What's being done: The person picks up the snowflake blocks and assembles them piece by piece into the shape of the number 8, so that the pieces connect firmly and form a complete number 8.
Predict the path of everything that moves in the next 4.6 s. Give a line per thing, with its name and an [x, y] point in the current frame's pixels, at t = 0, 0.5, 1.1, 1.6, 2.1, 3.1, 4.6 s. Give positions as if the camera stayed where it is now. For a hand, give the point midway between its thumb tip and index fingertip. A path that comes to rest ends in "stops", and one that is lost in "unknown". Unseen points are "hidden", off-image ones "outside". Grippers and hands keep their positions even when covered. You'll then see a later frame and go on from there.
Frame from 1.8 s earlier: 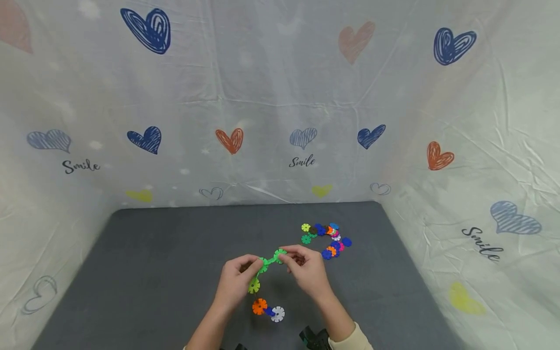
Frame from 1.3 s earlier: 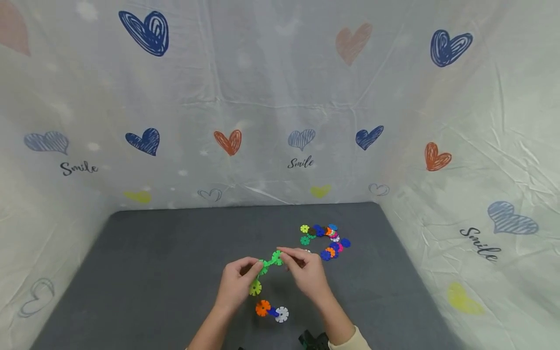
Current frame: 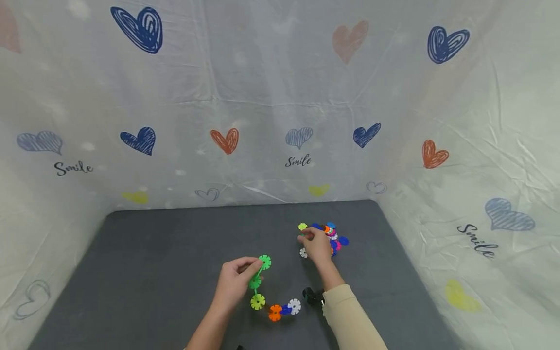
dark green snowflake block: hidden [303, 239] [286, 240] [273, 255] [271, 262] [265, 257] [266, 257]
right hand: [298, 235] [301, 241] [286, 241] [274, 257] [271, 263] [303, 238] [306, 247]

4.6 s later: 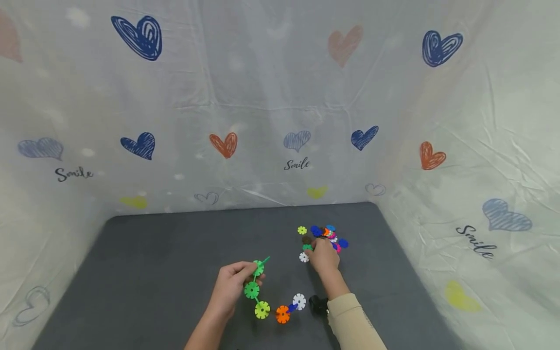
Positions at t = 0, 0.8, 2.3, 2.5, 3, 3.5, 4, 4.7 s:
dark green snowflake block: [307, 247] [281, 254] [277, 256] [272, 261] [264, 263] stops
left hand: [258, 268] [257, 267] [265, 264] [267, 260] [261, 263] stops
right hand: [306, 250] [283, 252] [279, 254] [275, 258] [314, 238] [326, 237] [326, 236] [319, 238]

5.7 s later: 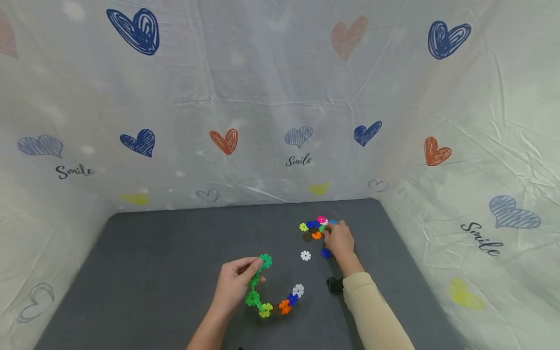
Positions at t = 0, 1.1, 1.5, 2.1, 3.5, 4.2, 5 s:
multicolored snowflake block chain: [266, 303] [266, 302] [264, 301] [265, 305] [271, 302] [271, 302] [268, 292]
light green snowflake block: [323, 228] [297, 242] [275, 254] [275, 255] [263, 255] [266, 256] [271, 258]
white snowflake block: [305, 256] [305, 256] hidden hidden [305, 255] [297, 244] [281, 251]
right hand: [323, 231] [298, 243] [278, 256] [274, 257] [303, 254] [297, 244] [282, 249]

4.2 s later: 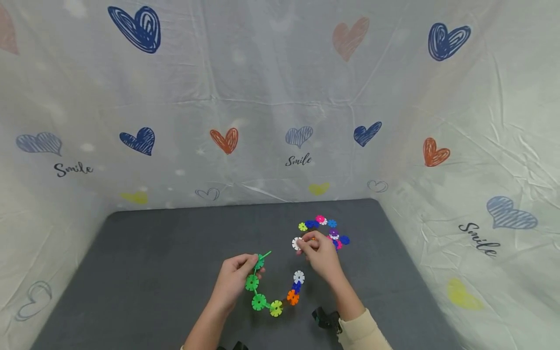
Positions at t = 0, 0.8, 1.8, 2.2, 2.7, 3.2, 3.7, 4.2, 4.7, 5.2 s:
multicolored snowflake block chain: [270, 301] [268, 291] [275, 294] [275, 299] [274, 302] [273, 302] [270, 304] [268, 307] [266, 312] [266, 314]
dark green snowflake block: [259, 262] hidden hidden hidden [254, 276] stops
light green snowflake block: [265, 255] [270, 257] [275, 258] [267, 261] [258, 264] [256, 264] [255, 265] hidden hidden hidden
white snowflake block: [297, 243] [281, 250] [281, 250] [275, 258] [263, 256] [261, 255] [261, 257] [263, 258] [266, 261] [267, 262]
blue snowflake block: [325, 254] [325, 254] [325, 254] [325, 254] [325, 253] [325, 253] [314, 248] [288, 255] [276, 259] [277, 258]
left hand: [259, 261] [262, 260] [268, 262] [272, 257] [260, 258] [258, 257] [257, 257] [259, 258] [263, 261] [265, 261]
right hand: [297, 243] [281, 249] [282, 247] [277, 254] [314, 242] [323, 252] [313, 248] [289, 255] [278, 258] [279, 258]

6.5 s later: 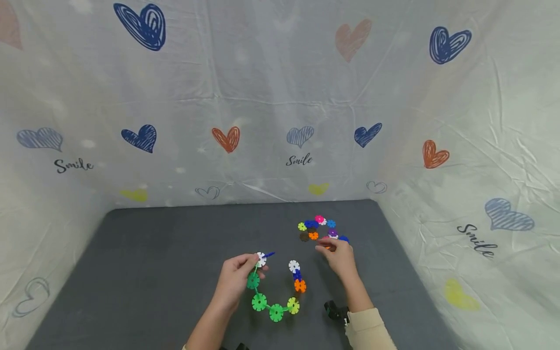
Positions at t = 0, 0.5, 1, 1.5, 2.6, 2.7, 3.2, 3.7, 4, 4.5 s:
multicolored snowflake block chain: [276, 302] [275, 302] [273, 301] [270, 300] [267, 280] [267, 280] [274, 299] [276, 296] [277, 298] [280, 292]
dark green snowflake block: [253, 281] [252, 280] [250, 279] [250, 278] hidden hidden hidden [261, 289] [262, 293] [257, 290]
white snowflake block: [261, 259] [259, 258] [258, 257] [258, 257] [262, 256] [262, 256] [267, 258] [264, 269] [260, 269] [255, 269]
blue snowflake block: [270, 255] [268, 253] [266, 252] [267, 253] [271, 258] [270, 259] [274, 256] [270, 262] [265, 261] [258, 261]
orange snowflake block: hidden [328, 250] [319, 246] [287, 252] [281, 256] [281, 257] [283, 252] [276, 254] [274, 259] [264, 252]
left hand: [260, 259] [259, 258] [257, 257] [258, 257] [260, 258] [260, 258] [265, 259] [267, 256] [272, 259] [261, 253]
right hand: [315, 245] [325, 248] [315, 247] [285, 248] [280, 256] [280, 257] [281, 247] [276, 250] [275, 251] [315, 233]

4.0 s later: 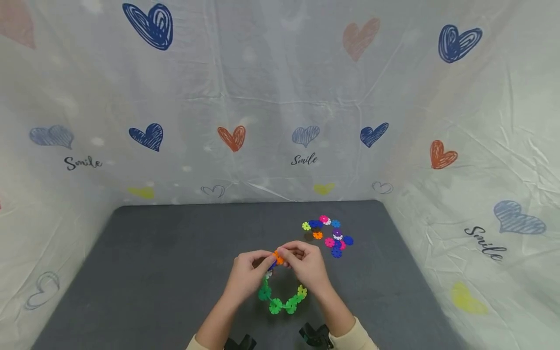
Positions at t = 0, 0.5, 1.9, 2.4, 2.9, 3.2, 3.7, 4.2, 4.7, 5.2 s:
dark green snowflake block: [265, 292] [261, 288] [252, 292] [252, 292] [250, 293] [255, 297] [267, 303] [261, 300] [260, 298] [257, 293]
white snowflake block: [264, 268] [259, 268] [254, 271] [255, 271] [255, 273] [257, 275] [262, 281] [258, 278] [256, 276] [256, 272]
orange snowflake block: [278, 258] [268, 251] [266, 253] [267, 254] [268, 256] [270, 257] [272, 262] [267, 259] [266, 257] [265, 253]
blue snowflake block: [337, 253] hidden [336, 244] [291, 248] [278, 255] [279, 255] [283, 257] [277, 255] [276, 253] [275, 249]
left hand: [275, 258] [264, 252] [262, 253] [263, 253] [264, 254] [266, 256] [271, 261] [266, 258] [265, 256] [263, 252]
right hand: [279, 250] [319, 233] [318, 240] [293, 249] [281, 255] [279, 257] [282, 257] [320, 236] [326, 242] [289, 250]

